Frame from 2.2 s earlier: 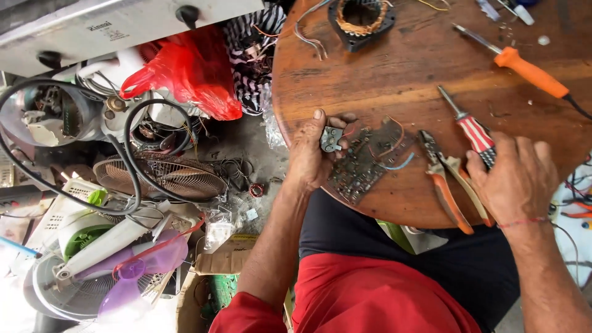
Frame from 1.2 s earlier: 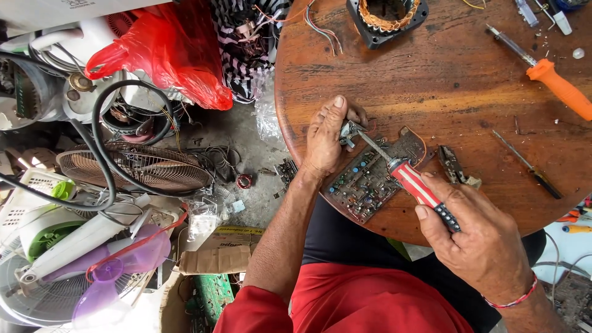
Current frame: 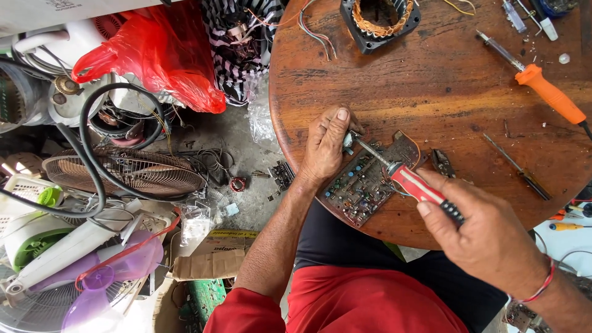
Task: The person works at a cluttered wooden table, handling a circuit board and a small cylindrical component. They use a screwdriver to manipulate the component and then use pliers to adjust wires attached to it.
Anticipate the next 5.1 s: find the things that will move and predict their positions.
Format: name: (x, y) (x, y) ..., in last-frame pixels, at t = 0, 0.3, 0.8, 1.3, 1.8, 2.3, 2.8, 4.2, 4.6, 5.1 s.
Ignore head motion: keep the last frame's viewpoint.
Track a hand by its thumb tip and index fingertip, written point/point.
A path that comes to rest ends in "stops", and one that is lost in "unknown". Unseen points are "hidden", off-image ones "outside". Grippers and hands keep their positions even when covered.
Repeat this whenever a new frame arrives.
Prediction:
small cylindrical metal motor: (348, 141) (339, 135) (337, 137) (332, 136) (335, 137) (335, 137) (338, 138) (344, 132) (347, 129) (349, 126)
flat metal mounting bracket: (351, 140) (344, 136) (341, 137) (336, 135) (339, 136) (339, 136) (342, 137) (348, 131) (351, 128) (353, 126)
American flag handle screwdriver: (413, 184) (449, 187) (475, 152) (486, 138) stops
thin black and yellow screwdriver: (520, 170) (520, 170) (520, 170) (552, 174) (377, 184) (372, 179) (378, 177) (406, 163) (413, 156) (418, 150)
left hand: (345, 111)/(361, 131) (330, 105)/(346, 124) (325, 106)/(342, 123) (319, 104)/(334, 123) (320, 102)/(359, 129) (323, 103)/(359, 130) (322, 107)/(356, 130) (337, 109)/(358, 117) (339, 106)/(362, 113) (339, 103)/(362, 113)
right hand: (423, 210)/(420, 171) (449, 210)/(460, 173) (509, 181)/(514, 158) (543, 181)/(550, 186) (390, 198)/(379, 178) (389, 194)/(377, 176) (388, 183)/(364, 171) (419, 168)/(425, 156) (422, 165)/(433, 141) (434, 149)/(438, 133)

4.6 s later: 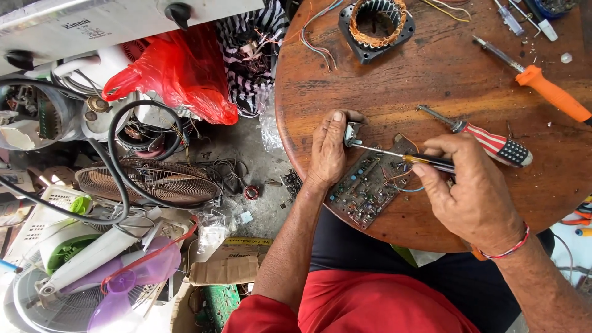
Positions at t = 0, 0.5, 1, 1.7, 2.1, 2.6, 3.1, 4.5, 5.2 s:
thin black and yellow screwdriver: (406, 157) (410, 151) (411, 149) (411, 151) (413, 145) (422, 138) (413, 139) (384, 150) (391, 148)
left hand: (340, 113)/(362, 119) (340, 111)/(363, 119) (337, 110)/(362, 121) (337, 110)/(365, 122) (341, 109)/(366, 122) (333, 107)/(361, 122) (335, 108)/(357, 124) (345, 126)/(356, 135) (346, 123)/(360, 132)
right hand: (421, 167)/(430, 144) (432, 151)/(435, 136) (424, 155)/(435, 130) (436, 145)/(438, 131) (430, 147)/(436, 128) (445, 144)/(445, 133) (431, 144)/(434, 132) (407, 167)/(393, 146) (422, 160)/(396, 150)

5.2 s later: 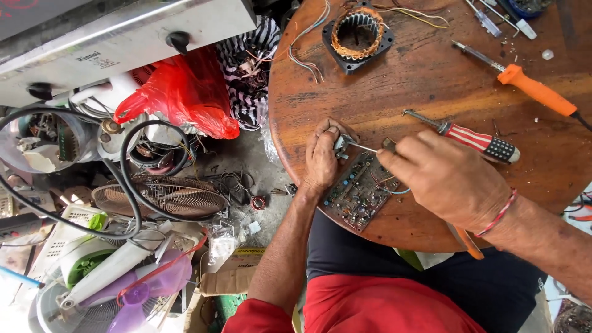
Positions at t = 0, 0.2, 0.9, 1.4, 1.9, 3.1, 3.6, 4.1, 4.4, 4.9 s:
small cylindrical metal motor: (339, 143) (336, 144) (334, 144) (338, 143) (340, 143) (350, 127) (351, 134) (349, 129) (349, 129) (400, 166)
flat metal mounting bracket: (342, 143) (339, 144) (337, 144) (341, 143) (342, 142) (357, 125) (358, 132) (391, 113) (403, 104) (407, 108)
thin black and yellow screwdriver: (377, 152) (393, 154) (389, 146) (395, 145) (397, 144) (470, 173) (424, 185) (452, 168) (470, 165) hidden
left hand: (335, 131)/(349, 138) (333, 129)/(345, 137) (331, 129)/(339, 135) (334, 125)/(348, 134) (335, 126)/(346, 135) (343, 123)/(346, 121) (342, 125)/(354, 121) (334, 114)/(355, 114) (341, 140)/(353, 120) (404, 188)/(407, 144)
right hand: (407, 162)/(381, 153) (406, 150)/(407, 145) (405, 144)/(411, 148) (409, 145)/(417, 139) (410, 147)/(414, 134) (454, 113)/(440, 100) (366, 127)/(364, 125) (402, 110)/(401, 111) (425, 99)/(424, 99) (429, 180)/(431, 162)

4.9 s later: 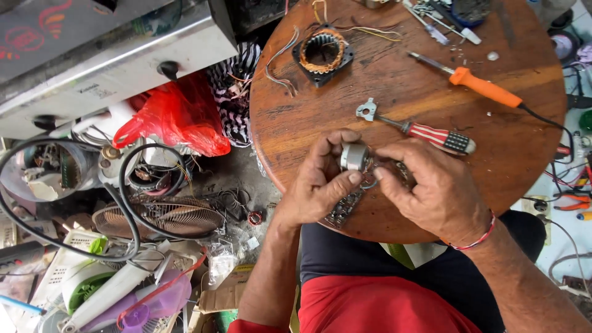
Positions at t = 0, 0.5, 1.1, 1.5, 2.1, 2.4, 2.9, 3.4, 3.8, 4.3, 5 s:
small cylindrical metal motor: (353, 157) (396, 213) (412, 233) (405, 229) (407, 226) (403, 227) (359, 210) (364, 214) (367, 216) (369, 219) (351, 207)
thin black and yellow screwdriver: hidden hidden hidden hidden (473, 304) (467, 294) (535, 213) (398, 227) (403, 228) (409, 233) (513, 217)
left hand: (358, 176)/(358, 138) (402, 240)/(400, 196) (421, 271)/(412, 221) (425, 277)/(418, 222) (418, 253)/(409, 205) (412, 253)/(404, 206) (381, 223)/(357, 199) (381, 226)/(354, 203) (381, 227)/(354, 205) (382, 230)/(359, 208) (369, 228)/(349, 199)
right hand: (379, 168)/(378, 151) (420, 228)/(420, 215) (433, 241)/(431, 227) (426, 224)/(417, 229) (431, 209)/(411, 224) (421, 221)/(399, 217) outside (398, 236)/(389, 222) (394, 228)/(391, 225) (394, 232)/(397, 233) (539, 208)/(531, 179)

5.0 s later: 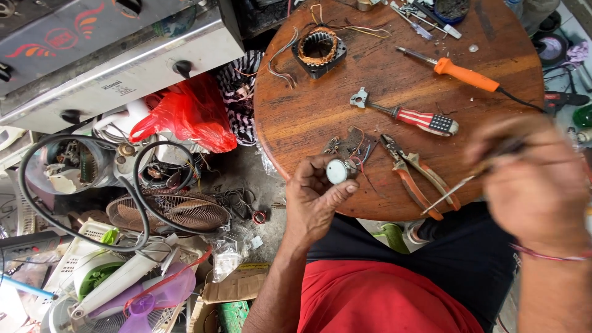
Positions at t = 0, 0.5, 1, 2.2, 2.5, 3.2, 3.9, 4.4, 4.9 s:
small cylindrical metal motor: (339, 171) (354, 169) (368, 178) (350, 172) (368, 168) (390, 185) (386, 183) (382, 180) (382, 180)
thin black and yellow screwdriver: (479, 172) (462, 206) (474, 228) (480, 197) (446, 199) (414, 206) (411, 201) stops
left hand: (354, 189)/(337, 165) (372, 181)/(346, 159) (386, 188)/(361, 162) (363, 185)/(351, 162) (350, 167)/(372, 157) (381, 197)/(388, 169) (380, 185)/(386, 167) (374, 183)/(376, 164) (373, 181)/(375, 163)
right hand: (500, 162)/(491, 136) (456, 233)/(439, 200) (448, 227)/(460, 225) (471, 199)/(452, 194) (412, 197)/(411, 191) (407, 205)/(410, 195) (403, 197)/(405, 201) (400, 197)/(402, 191) (394, 197)/(401, 192)

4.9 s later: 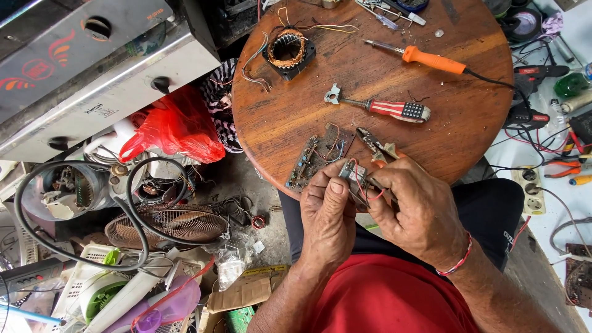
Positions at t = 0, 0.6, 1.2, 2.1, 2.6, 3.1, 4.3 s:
small cylindrical metal motor: (353, 173) (359, 180) (359, 179) (353, 176) (352, 178) (349, 187) (350, 181)
thin black and yellow screwdriver: (378, 187) (377, 194) (379, 194) (380, 187) (380, 190) (367, 196) (378, 189)
left hand: (343, 176)/(346, 157) (344, 190)/(352, 162) (347, 189)/(348, 163) (344, 184)/(341, 160) (346, 179)/(340, 157) (339, 199)/(338, 175) (337, 190)/(335, 167)
right hand: (364, 189)/(371, 183) (370, 196)/(379, 193) (373, 196)/(379, 190) (366, 186)/(368, 185) (371, 191)/(369, 188) (366, 201)/(370, 203) (372, 192)/(375, 187)

